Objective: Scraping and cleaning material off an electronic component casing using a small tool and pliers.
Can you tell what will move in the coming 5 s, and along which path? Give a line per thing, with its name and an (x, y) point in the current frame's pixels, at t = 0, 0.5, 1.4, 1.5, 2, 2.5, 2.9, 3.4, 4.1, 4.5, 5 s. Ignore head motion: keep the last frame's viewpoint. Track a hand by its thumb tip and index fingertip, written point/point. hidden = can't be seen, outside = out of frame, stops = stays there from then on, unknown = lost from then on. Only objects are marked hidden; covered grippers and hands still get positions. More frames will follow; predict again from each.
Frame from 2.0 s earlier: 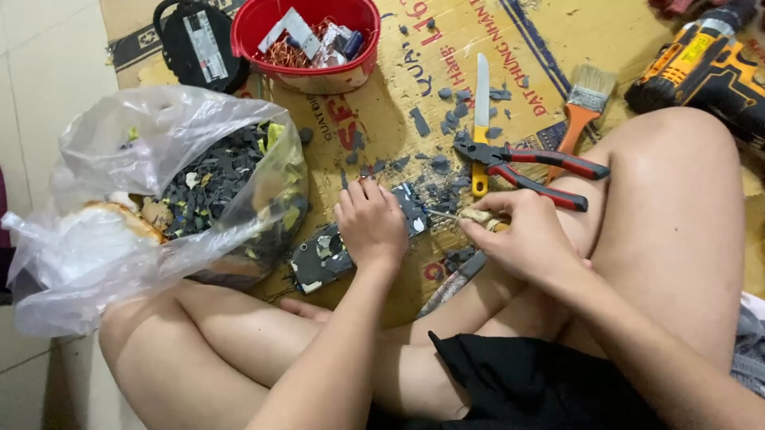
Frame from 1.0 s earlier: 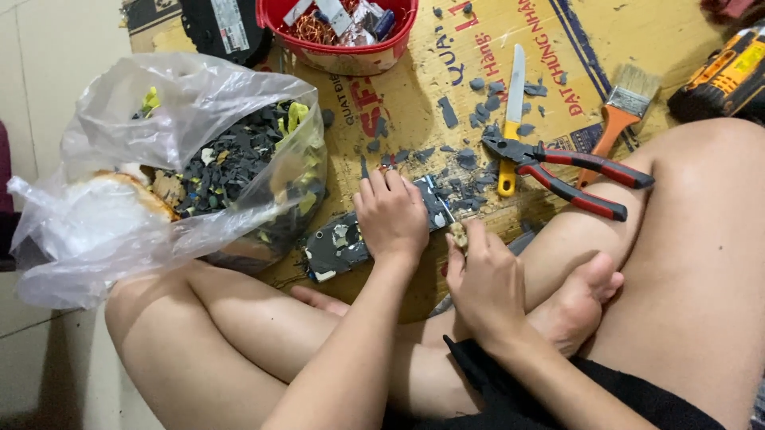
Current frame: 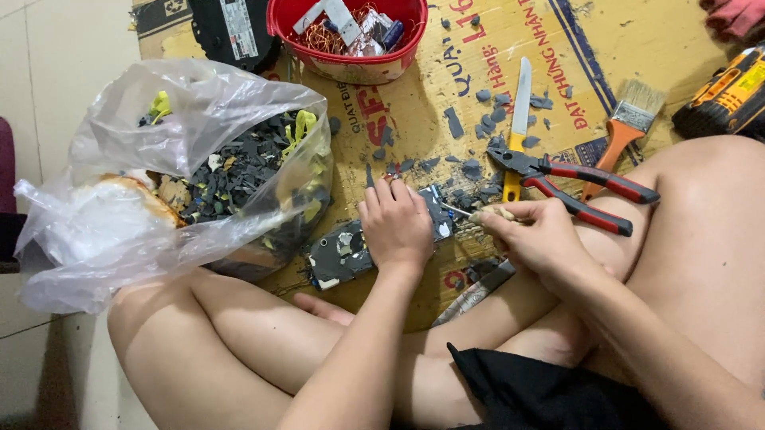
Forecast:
small wooden-handled screwdriver: (488, 215) (483, 192) (479, 183) (472, 193) (476, 215) (469, 219) (462, 226) (480, 232) (492, 220) (504, 225) (475, 227)
left hand: (409, 190)/(403, 197) (411, 187)/(405, 193) (410, 188)/(405, 191) (412, 187)/(405, 191) (420, 184)/(411, 185) stops
right hand: (486, 217)/(481, 221) (480, 196)/(490, 196) (470, 193)/(477, 186) (465, 203)/(475, 195) (467, 219)/(470, 210) (466, 226)/(468, 222) (455, 230)/(464, 228) (472, 240)/(483, 232) (486, 231)/(495, 224) (492, 229)/(497, 214) (475, 245)/(476, 223)

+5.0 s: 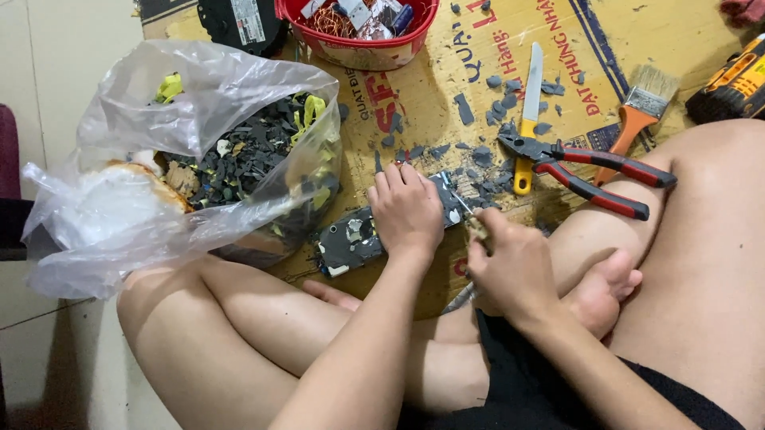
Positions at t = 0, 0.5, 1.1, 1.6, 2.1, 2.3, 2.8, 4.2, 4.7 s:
dark grey potted electronic module: (375, 231) (375, 234) (376, 236) (379, 229) (436, 219) (436, 219) (436, 219) (370, 229) (412, 197)
small wooden-handled screwdriver: (477, 225) (469, 227) (460, 174) (519, 190) (483, 195) stops
left hand: (420, 178)/(412, 181) (418, 179)/(410, 181) (424, 180)/(414, 180) (423, 173)/(414, 179) (453, 160)/(439, 150) (447, 171)/(435, 142) (437, 163)/(428, 146) (469, 216)/(409, 164) (446, 231)/(414, 162)
right hand: (477, 243)/(477, 221) (474, 250)/(474, 223) (446, 178)/(450, 171) (513, 198)/(515, 173) (560, 193)/(576, 174) (560, 195)/(576, 175) (557, 186)/(572, 170) (566, 177)/(578, 159) (577, 138)/(575, 137)

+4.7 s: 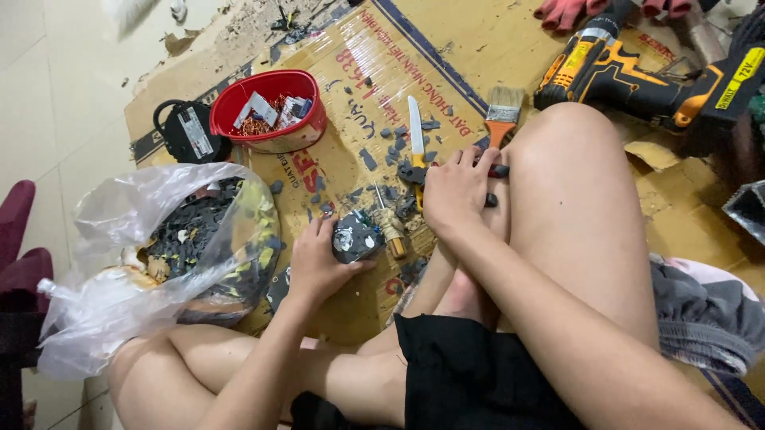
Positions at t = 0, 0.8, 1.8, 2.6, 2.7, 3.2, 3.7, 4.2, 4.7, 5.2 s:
dark grey potted electronic module: (338, 247) (302, 242) (292, 259) (294, 274) (295, 273) (286, 275) (284, 277) (281, 279) (293, 289) (311, 287)
red and black pliers: (440, 177) (440, 177) (432, 178) (398, 163) (396, 202) (385, 249) (376, 248) (382, 253) (434, 166) (441, 184)
left hand: (374, 268)/(338, 222) (338, 255)/(299, 222) (324, 278)/(294, 236) (336, 273)/(301, 235) (332, 270)/(297, 234) (322, 269)/(286, 233) (325, 267)/(287, 235) (317, 270)/(286, 236) (335, 278)/(312, 239) (357, 287)/(335, 250)
right hand: (443, 175)/(451, 175) (443, 175)/(453, 169) (450, 178)/(459, 178) (421, 206)/(427, 206) (412, 241)/(410, 247) (416, 289)/(416, 269) (406, 289)/(407, 264) (411, 302)/(421, 278) (452, 195)/(468, 195) (377, 241)/(402, 226)

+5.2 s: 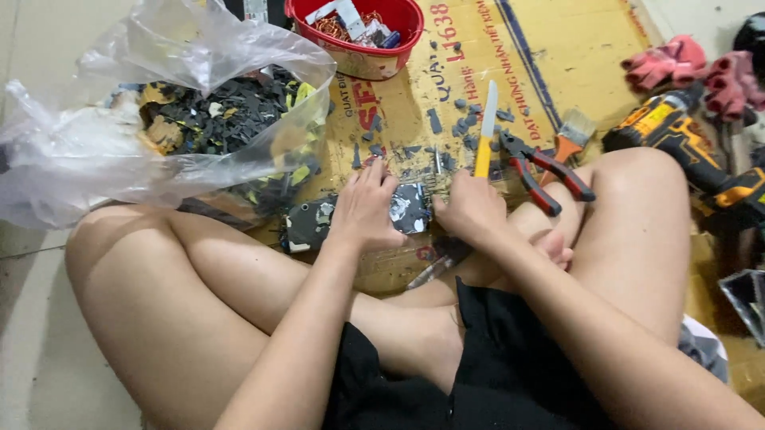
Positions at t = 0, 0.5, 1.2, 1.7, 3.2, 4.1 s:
dark grey potted electronic module: (356, 219) (344, 218) (343, 222) stops
small wooden-handled screwdriver: (441, 185) (468, 202) (453, 236) (456, 228) (442, 230) (430, 215)
left hand: (400, 235)/(391, 191) (391, 179)/(383, 189) (390, 185)/(379, 188) stops
right hand: (437, 199)/(460, 195) (454, 217)/(469, 220) (450, 248)/(450, 233) (451, 237)/(452, 227) (436, 239)/(436, 226) (437, 220)/(437, 217)

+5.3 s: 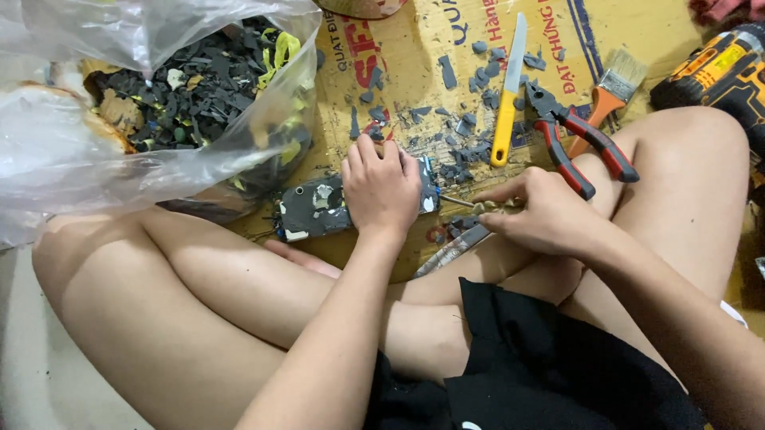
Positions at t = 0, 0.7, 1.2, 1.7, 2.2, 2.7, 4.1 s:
small wooden-handled screwdriver: (488, 209) (477, 204) (460, 195) (438, 212) (487, 216) (492, 203) (460, 224)
right hand: (490, 226)/(478, 203) (471, 218)/(469, 205) (461, 212)/(467, 208) (445, 232)/(447, 219) (486, 233)/(487, 206) (491, 220)/(497, 209) (449, 239)/(462, 223)

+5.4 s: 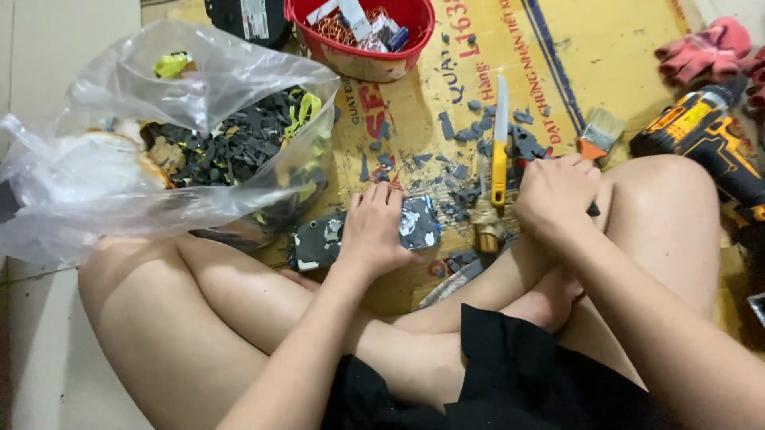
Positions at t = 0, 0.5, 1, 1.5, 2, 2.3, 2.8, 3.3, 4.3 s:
dark grey potted electronic module: (359, 233) (376, 219) (365, 200) (340, 210) (341, 213) (344, 215) stops
red and black pliers: (535, 155) (543, 190) (502, 224) (487, 224) (488, 247) (476, 280) (477, 267) (497, 236) (478, 261)
left hand: (420, 264)/(399, 196) (409, 236)/(391, 181) (414, 205)/(373, 161) (408, 206)/(384, 170) (404, 211)/(389, 179) (407, 208)/(394, 182) (409, 214)/(396, 181) (409, 215)/(396, 178) (403, 213)/(387, 174)
right hand: (531, 179)/(551, 178) (557, 248)/(564, 238) (517, 257)/(528, 246) (495, 269)/(519, 269) (488, 290)/(509, 260) (467, 315)/(497, 311) (483, 307)/(481, 315) (509, 288)/(526, 284) (465, 252)/(483, 287)

